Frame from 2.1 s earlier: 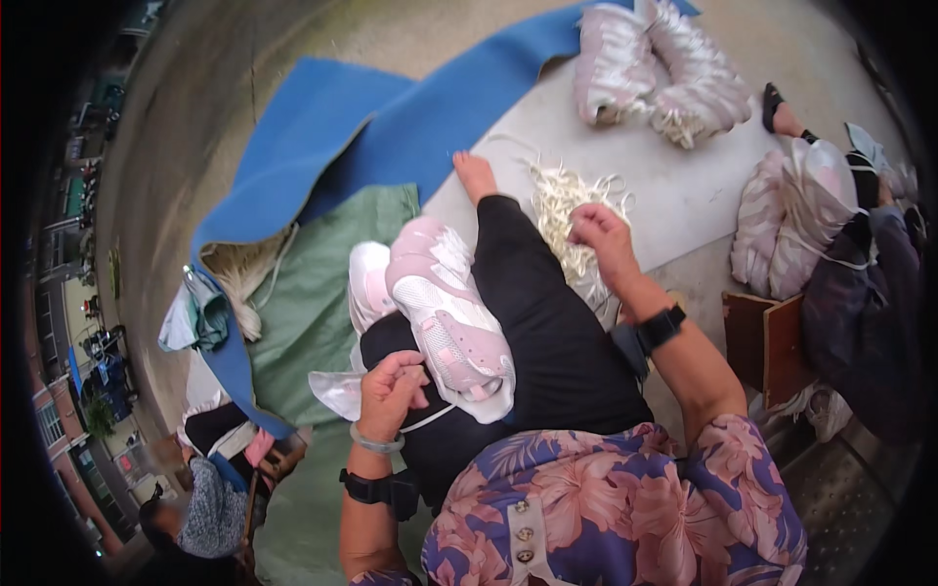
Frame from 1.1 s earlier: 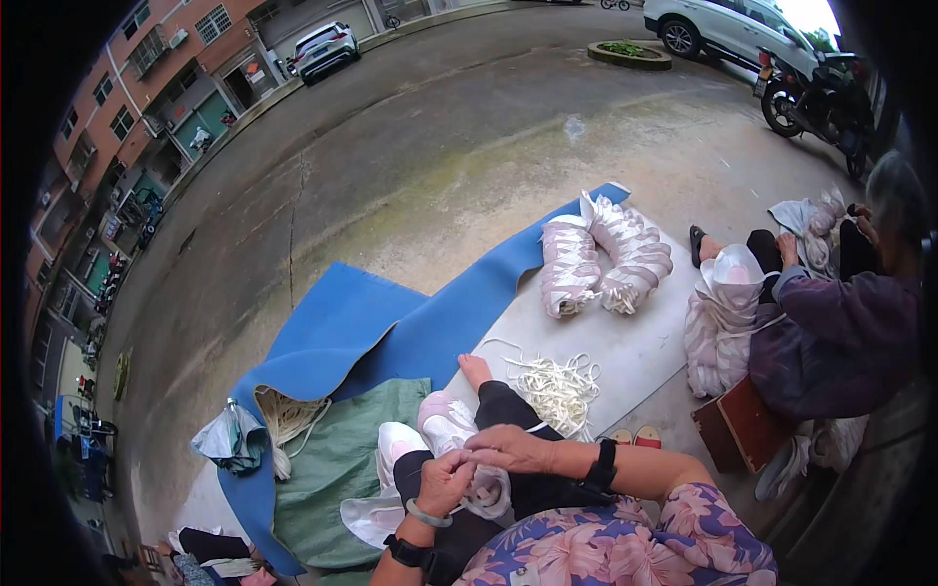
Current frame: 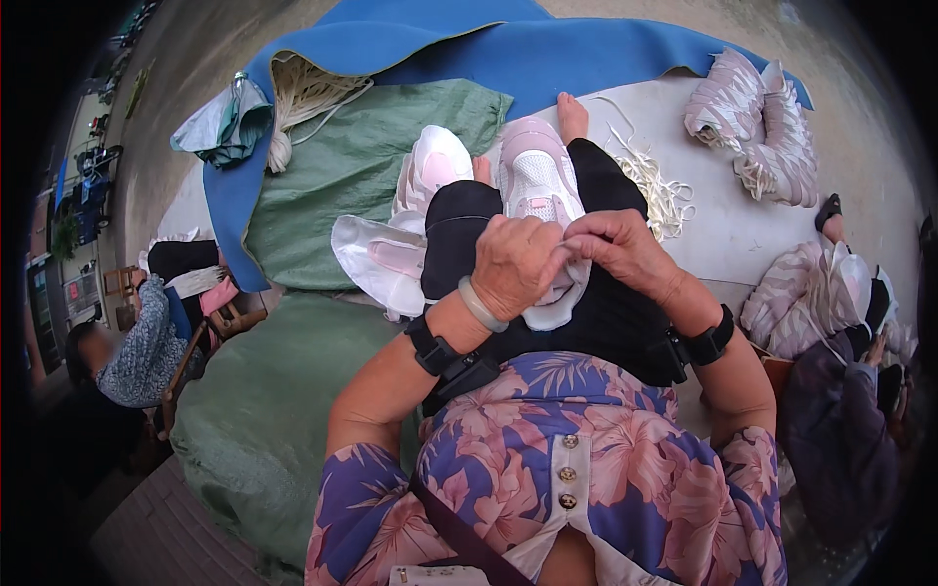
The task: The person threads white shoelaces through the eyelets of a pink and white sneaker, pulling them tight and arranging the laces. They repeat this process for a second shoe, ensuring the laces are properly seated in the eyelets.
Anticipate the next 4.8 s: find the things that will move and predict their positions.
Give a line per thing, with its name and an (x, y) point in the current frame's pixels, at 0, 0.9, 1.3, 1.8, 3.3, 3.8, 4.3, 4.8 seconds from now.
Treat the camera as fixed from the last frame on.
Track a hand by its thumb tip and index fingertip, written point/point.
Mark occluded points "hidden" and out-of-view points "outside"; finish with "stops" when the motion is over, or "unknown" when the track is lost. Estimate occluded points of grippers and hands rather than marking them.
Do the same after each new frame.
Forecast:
white shoelace: (564, 243) (599, 205) (554, 204) (549, 205) (541, 205) stops
left hand: (558, 257)/(560, 233) (582, 270)/(587, 247) (541, 211)/(533, 194) (539, 210)/(529, 193) (531, 216)/(522, 190) (522, 219)/(515, 201) (525, 219)/(521, 204) (532, 208)/(527, 203)
right hand: (574, 241)/(569, 243) (609, 206)/(607, 212) (573, 206)/(575, 204) (566, 207)/(566, 207) (553, 203)/(555, 194) (556, 198)/(558, 195) (547, 205)/(550, 199) (547, 201)/(547, 198)

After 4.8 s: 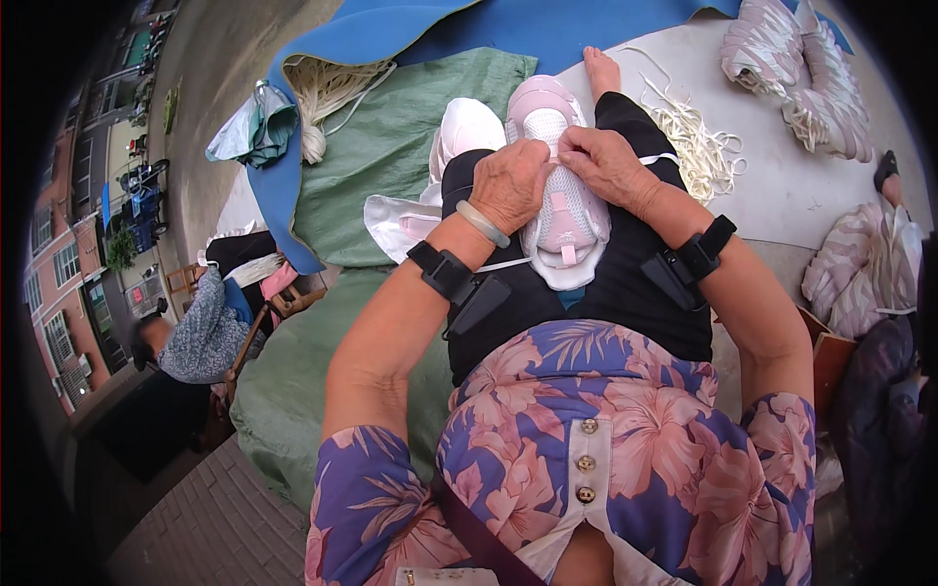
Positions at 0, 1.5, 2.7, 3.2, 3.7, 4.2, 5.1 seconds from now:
white shoelace: (554, 160) (531, 161) (497, 179) (560, 137) (561, 143) (546, 158) (558, 163)
left hand: (549, 166)/(543, 162) (338, 262)/(334, 261) (200, 198)/(197, 187) (118, 227)/(114, 219) (160, 217)/(164, 213) (503, 215)/(494, 222) (544, 214)/(548, 204)
right hand: (565, 157)/(567, 154) (612, 151)/(613, 143) unknown

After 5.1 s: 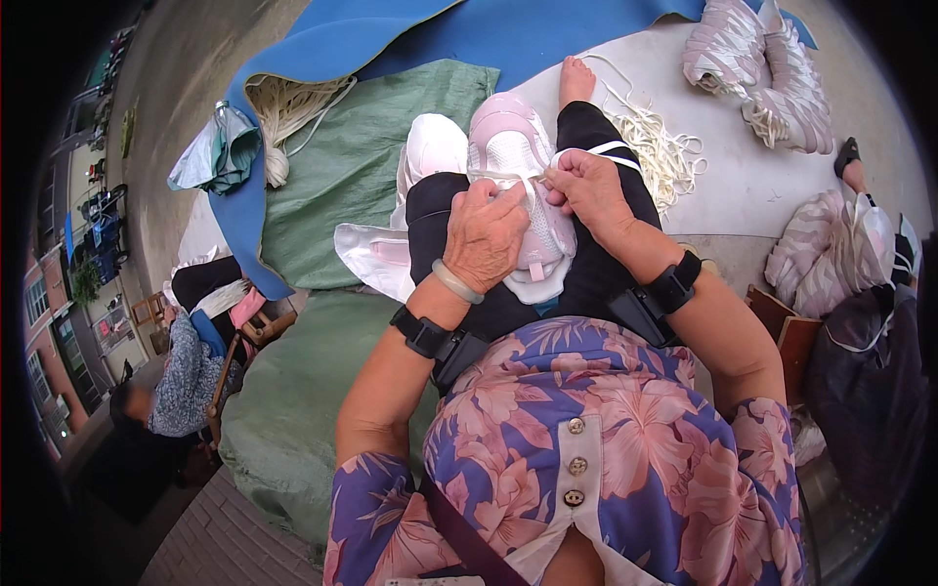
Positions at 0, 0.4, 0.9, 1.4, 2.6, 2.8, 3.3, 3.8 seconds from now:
white shoelace: (531, 179) (525, 180) (516, 182) (510, 183) (513, 182) (515, 179) (515, 179) (531, 182)
left hand: (519, 229)/(523, 220) (515, 218)/(508, 212) (485, 183)/(489, 192) (486, 187)/(490, 199) (509, 219)/(487, 175) (503, 217)/(490, 187) (501, 204)/(504, 186) (501, 202)/(487, 168)
right hand: (547, 173)/(551, 179) (536, 181)/(545, 178) (555, 191)/(558, 183) (542, 210)/(515, 197) (539, 209)/(520, 196) (526, 209)/(522, 201) (509, 198)/(514, 192) (712, 254)/(717, 258)

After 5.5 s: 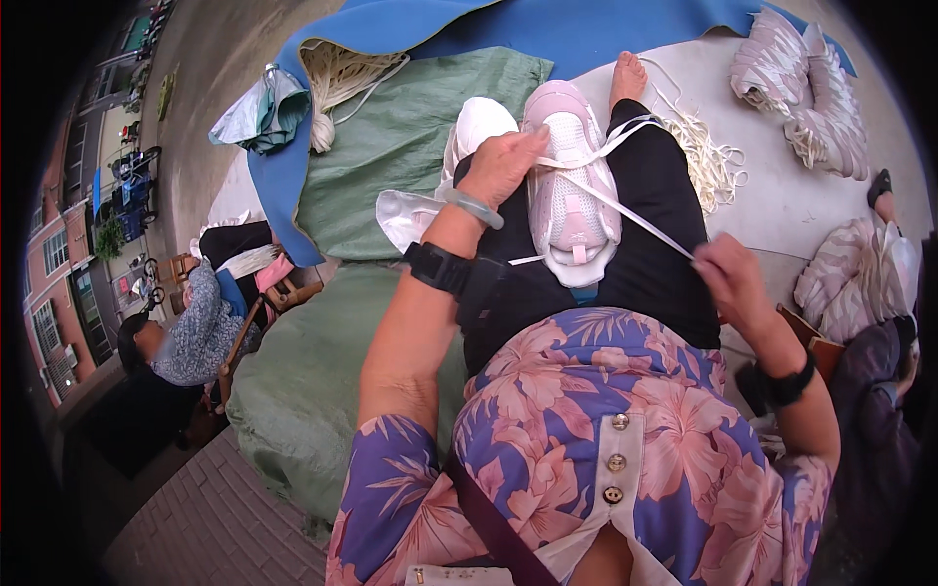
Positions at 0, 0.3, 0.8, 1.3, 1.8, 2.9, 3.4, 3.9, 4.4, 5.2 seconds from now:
pink and white sneaker upper: (570, 182) (571, 182) (570, 183) (568, 182) (591, 178) (585, 194) (582, 182) stops
white shoelace: (566, 167) (569, 165) (571, 170) (568, 162) (599, 163) (614, 168) (576, 162) (584, 160) stops
left hand: (544, 131)/(549, 153) (556, 145)/(539, 154) (557, 190)/(545, 168) (549, 175)/(539, 158) (588, 168)/(567, 137) (598, 171)/(595, 172) (332, 301)/(325, 303) (519, 188)/(514, 178) (557, 194)/(549, 190) (443, 240)/(447, 226)
right hand: (697, 260)/(701, 258) (705, 269)/(715, 243) (596, 207)/(602, 156) (594, 186)/(599, 160) (607, 191)/(614, 157) (613, 177)/(606, 163) (603, 192)/(618, 138) (613, 135)/(618, 138) (630, 140)/(620, 133) (693, 192)/(695, 186)

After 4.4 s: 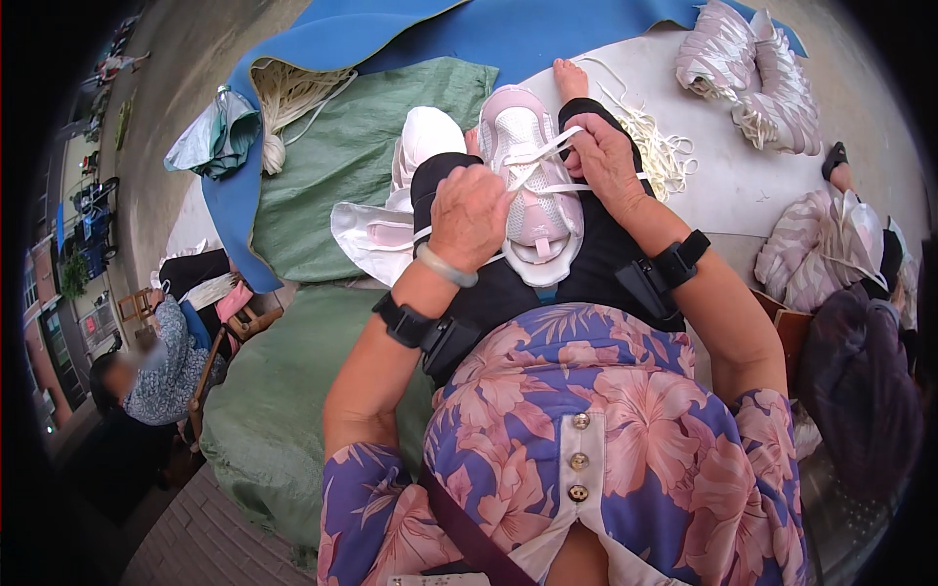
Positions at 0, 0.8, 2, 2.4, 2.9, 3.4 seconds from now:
left hand: (505, 197)/(496, 194) (394, 253)/(397, 239) (190, 326)/(188, 330) (354, 264)/(360, 279) (507, 153)/(505, 166) (496, 166)/(498, 174)
right hand: (575, 137)/(565, 132) (642, 183)/(644, 177) (597, 44)/(602, 45) (665, 221)/(659, 228) (562, 152)/(561, 155) (568, 161)/(568, 164)

